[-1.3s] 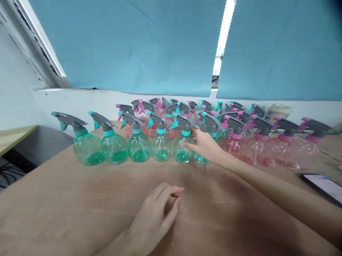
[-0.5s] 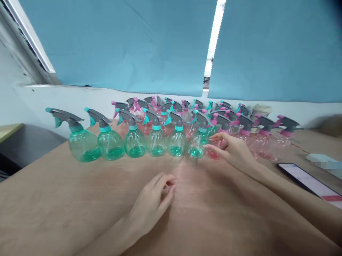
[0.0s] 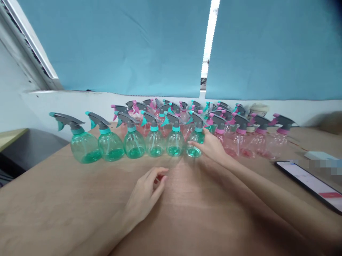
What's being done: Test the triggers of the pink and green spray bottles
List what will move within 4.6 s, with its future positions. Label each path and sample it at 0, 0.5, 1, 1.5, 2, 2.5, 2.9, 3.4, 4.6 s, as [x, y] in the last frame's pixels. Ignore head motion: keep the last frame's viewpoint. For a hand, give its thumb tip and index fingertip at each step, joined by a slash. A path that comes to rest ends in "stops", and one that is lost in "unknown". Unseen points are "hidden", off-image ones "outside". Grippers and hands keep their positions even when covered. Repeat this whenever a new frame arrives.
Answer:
green spray bottle with teal trigger: [196, 139] [207, 156] [256, 185] [271, 178] [252, 163] [253, 163] [249, 163] [249, 164] [245, 166]
left hand: [163, 179]/[167, 174] [180, 183]/[179, 174] [253, 217]/[236, 174] [267, 210]/[252, 168] [215, 176]/[215, 169] [213, 177]/[214, 174] [211, 177]/[210, 168] stops
right hand: [190, 142]/[200, 129] [203, 162]/[210, 149] [267, 204]/[253, 173] [267, 160]/[261, 149] [241, 145]/[234, 141] [243, 146]/[241, 147] [238, 149]/[233, 140] [238, 151]/[232, 140] [235, 154]/[234, 153]

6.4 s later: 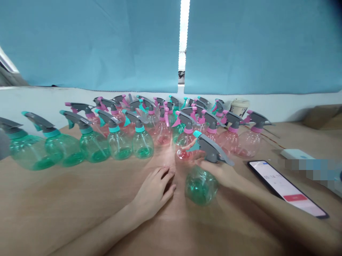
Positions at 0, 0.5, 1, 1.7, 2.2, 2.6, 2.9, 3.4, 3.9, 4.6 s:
green spray bottle with teal trigger: [203, 175] [202, 175] [202, 174] [201, 175] [202, 174] [202, 175] [204, 176] [201, 183] stops

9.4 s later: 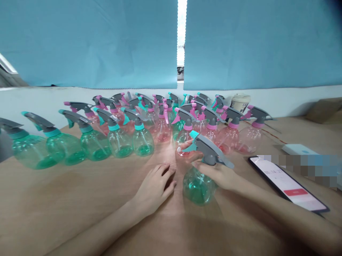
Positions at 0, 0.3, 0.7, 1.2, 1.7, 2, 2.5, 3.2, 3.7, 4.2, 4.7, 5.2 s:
green spray bottle with teal trigger: [200, 175] [200, 175] [201, 175] [201, 176] [200, 177] [183, 176] [160, 159] [164, 143] [163, 140] stops
left hand: [174, 181]/[177, 172] [174, 182]/[177, 172] [174, 182]/[176, 172] [174, 181]/[177, 172] [174, 182]/[178, 172] [185, 202]/[175, 163] [166, 176]/[154, 152] [156, 176]/[156, 158] [157, 175]/[159, 162] [157, 175]/[159, 163] [156, 176]/[159, 163] [155, 178]/[158, 165]

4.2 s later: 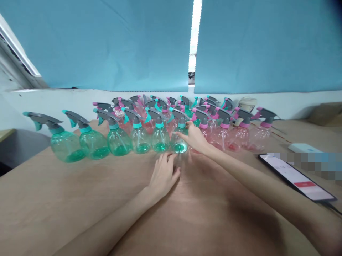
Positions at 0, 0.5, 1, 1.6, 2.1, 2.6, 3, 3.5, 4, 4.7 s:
left hand: [177, 168]/[178, 156] [176, 168]/[178, 156] [174, 170]/[176, 158] [175, 169]/[177, 158] [174, 168]/[176, 157] [175, 166]/[175, 155] [174, 166]/[175, 156] [174, 168]/[175, 157] [175, 167]/[175, 157] [186, 161]/[186, 154]
right hand: [176, 133]/[185, 123] [188, 119]/[189, 121] [173, 110]/[175, 107] [163, 104]/[172, 111] [169, 96]/[179, 108] [196, 110]/[201, 107] [178, 109]/[171, 106] [169, 110]/[168, 107] [177, 102]/[182, 100] [203, 120]/[212, 123]

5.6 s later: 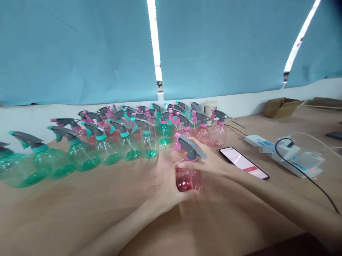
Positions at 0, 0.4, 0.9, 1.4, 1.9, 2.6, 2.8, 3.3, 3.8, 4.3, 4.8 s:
pink spray bottle with pink trigger: [189, 169] [192, 174] [183, 168] [179, 166] [179, 164] [179, 165] [179, 165] [179, 164] [179, 166] [179, 166] hidden
left hand: [198, 191]/[187, 160] [186, 200]/[181, 168] [161, 191]/[162, 168] [159, 185]/[158, 169] stops
right hand: [183, 167]/[180, 145] [189, 163]/[180, 151] [178, 159]/[175, 153] [174, 158]/[171, 154] [174, 157]/[165, 149] [175, 158]/[164, 146] [175, 158]/[163, 145] [175, 159]/[164, 149] [175, 159]/[170, 156] [175, 159]/[170, 157] unknown

